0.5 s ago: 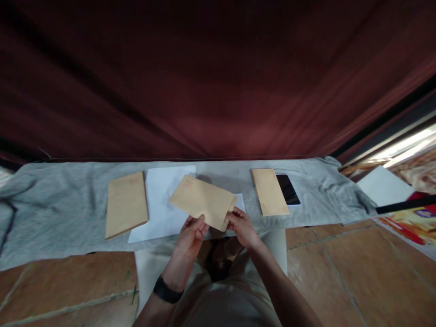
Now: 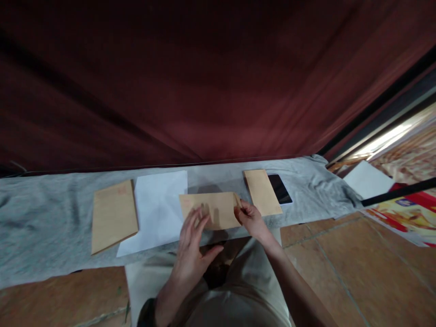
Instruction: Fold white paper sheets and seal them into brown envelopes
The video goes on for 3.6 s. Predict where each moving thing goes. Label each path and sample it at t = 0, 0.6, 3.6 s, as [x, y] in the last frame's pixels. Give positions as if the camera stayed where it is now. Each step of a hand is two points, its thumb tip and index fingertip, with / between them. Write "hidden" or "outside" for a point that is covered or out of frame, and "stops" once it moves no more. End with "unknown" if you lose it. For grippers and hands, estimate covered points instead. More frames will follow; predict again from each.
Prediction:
brown envelope: [211, 211] [221, 225] [215, 242]
left hand: [217, 241]/[210, 223] [219, 245]/[211, 213] [212, 250]/[236, 243]
right hand: [233, 210]/[233, 216] [235, 224]/[236, 230] [209, 243]/[211, 219]

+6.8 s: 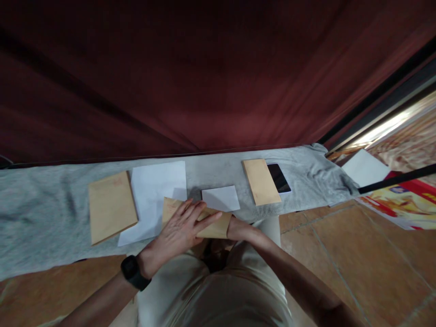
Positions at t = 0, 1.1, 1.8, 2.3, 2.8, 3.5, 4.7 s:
folded white paper: [221, 199] [220, 199] [233, 203] [232, 209] [231, 205] [230, 197] hidden
brown envelope: [198, 220] [172, 209] [183, 207] [185, 209] [189, 206] [205, 203] [208, 193]
left hand: [201, 234]/[218, 213] [182, 220]/[185, 190] [190, 220]/[194, 192] [193, 220]/[198, 193] [196, 219]/[201, 192] [209, 218]/[215, 188] [226, 209]/[222, 213]
right hand: [216, 226]/[211, 221] [232, 200]/[233, 198] [251, 207]/[244, 202] [248, 211]/[240, 206] [240, 205]/[235, 210] [234, 202]/[229, 207] [230, 202]/[227, 209]

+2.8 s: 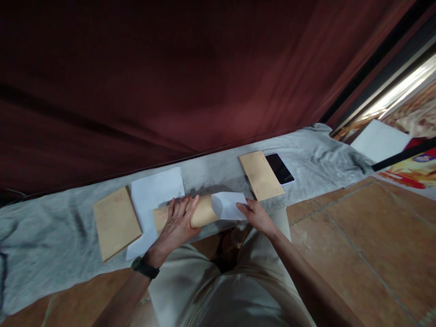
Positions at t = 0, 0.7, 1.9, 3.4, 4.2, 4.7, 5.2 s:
brown envelope: [187, 213] [201, 208] [203, 198] [209, 185] stops
left hand: [197, 225]/[197, 198] [208, 222]/[208, 192] [224, 212]/[221, 216] [213, 212]/[211, 200] [214, 215]/[215, 206] [212, 214]/[215, 207] [214, 223]/[216, 207]
right hand: [237, 205]/[234, 210] [230, 203]/[226, 210] [228, 203]/[227, 211] [224, 207]/[218, 200] [226, 209]/[220, 204] [225, 203]/[222, 203] [214, 221]/[210, 206]

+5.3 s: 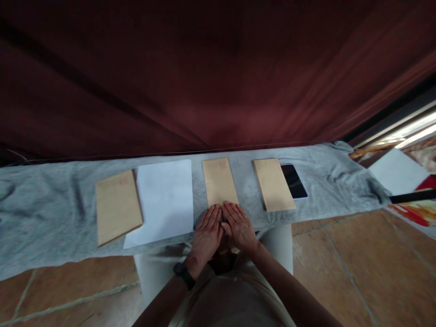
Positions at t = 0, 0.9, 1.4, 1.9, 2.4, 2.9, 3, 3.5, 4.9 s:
left hand: [220, 226]/[222, 210] [230, 180]/[227, 166] [226, 232]/[223, 212] [220, 228]/[221, 212] [216, 228]/[218, 212] [215, 217]/[214, 207] [213, 210]/[209, 199] [229, 203]/[223, 189] [224, 231]/[225, 216]
right hand: [223, 224]/[221, 207] [228, 222]/[225, 207] [229, 222]/[226, 207] [226, 222]/[224, 207] [220, 223]/[218, 210] [231, 220]/[230, 206] [231, 221]/[230, 206] [233, 208]/[229, 205] [227, 229]/[224, 214]

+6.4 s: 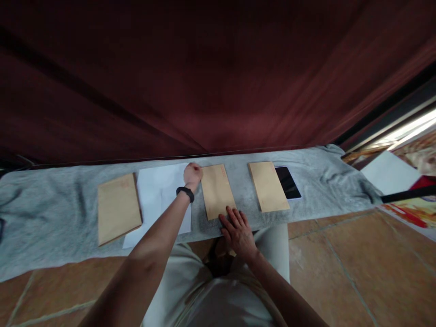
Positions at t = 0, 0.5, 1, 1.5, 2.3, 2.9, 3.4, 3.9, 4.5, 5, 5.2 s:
right hand: [224, 230]/[220, 217] [224, 230]/[222, 216] [237, 218]/[235, 206] [234, 204]/[231, 202] [226, 215]/[226, 218] [235, 213]/[235, 206] [222, 232]/[218, 218] [229, 231]/[224, 217] [233, 232]/[229, 218] [228, 231]/[223, 217] [231, 231]/[227, 217]

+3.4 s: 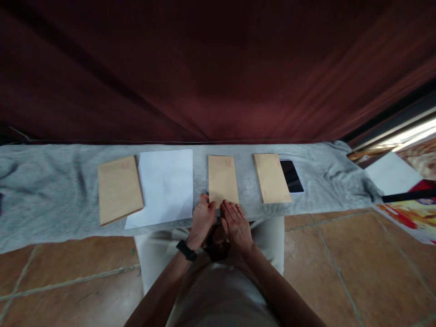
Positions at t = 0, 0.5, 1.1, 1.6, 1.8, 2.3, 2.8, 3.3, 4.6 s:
brown envelope: [223, 180] [223, 181] [222, 181] [223, 181] [222, 181] [223, 181] [223, 179] [236, 171] [274, 177]
left hand: [213, 203]/[212, 199] [216, 210]/[217, 207] [224, 224]/[220, 208] [213, 224]/[217, 209] [213, 223]/[218, 209] [212, 213]/[214, 201] [217, 202]/[210, 190] [235, 197]/[230, 193] [268, 195]/[264, 193]
right hand: [223, 219]/[220, 205] [230, 219]/[226, 205] [235, 220]/[231, 206] [229, 218]/[225, 205] [232, 219]/[229, 205] [229, 220]/[225, 205] [225, 211]/[223, 201] [256, 197]/[249, 196] [295, 202]/[290, 202]

